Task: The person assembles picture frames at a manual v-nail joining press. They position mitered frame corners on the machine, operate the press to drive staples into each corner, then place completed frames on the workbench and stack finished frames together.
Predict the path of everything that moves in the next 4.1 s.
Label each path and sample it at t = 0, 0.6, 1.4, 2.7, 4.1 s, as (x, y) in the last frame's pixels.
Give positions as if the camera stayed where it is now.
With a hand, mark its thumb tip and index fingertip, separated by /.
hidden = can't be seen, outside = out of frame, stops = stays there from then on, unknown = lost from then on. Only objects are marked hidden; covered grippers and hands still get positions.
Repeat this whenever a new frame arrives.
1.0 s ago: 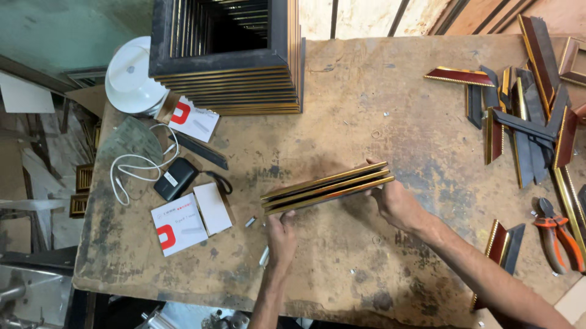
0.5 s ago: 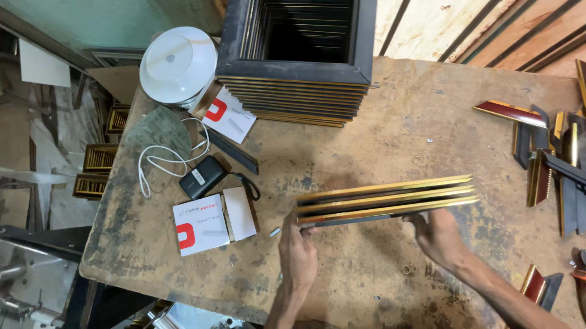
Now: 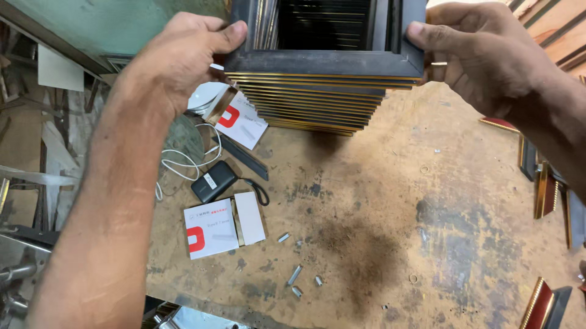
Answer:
bunch of black and gold picture frames: (325, 41) (323, 51) (300, 28) hidden hidden
left hand: (246, 26)/(253, 49) (243, 34)/(252, 52) outside outside outside
right hand: (418, 31)/(403, 28) (394, 46)/(389, 44) (377, 288)/(370, 287) outside outside

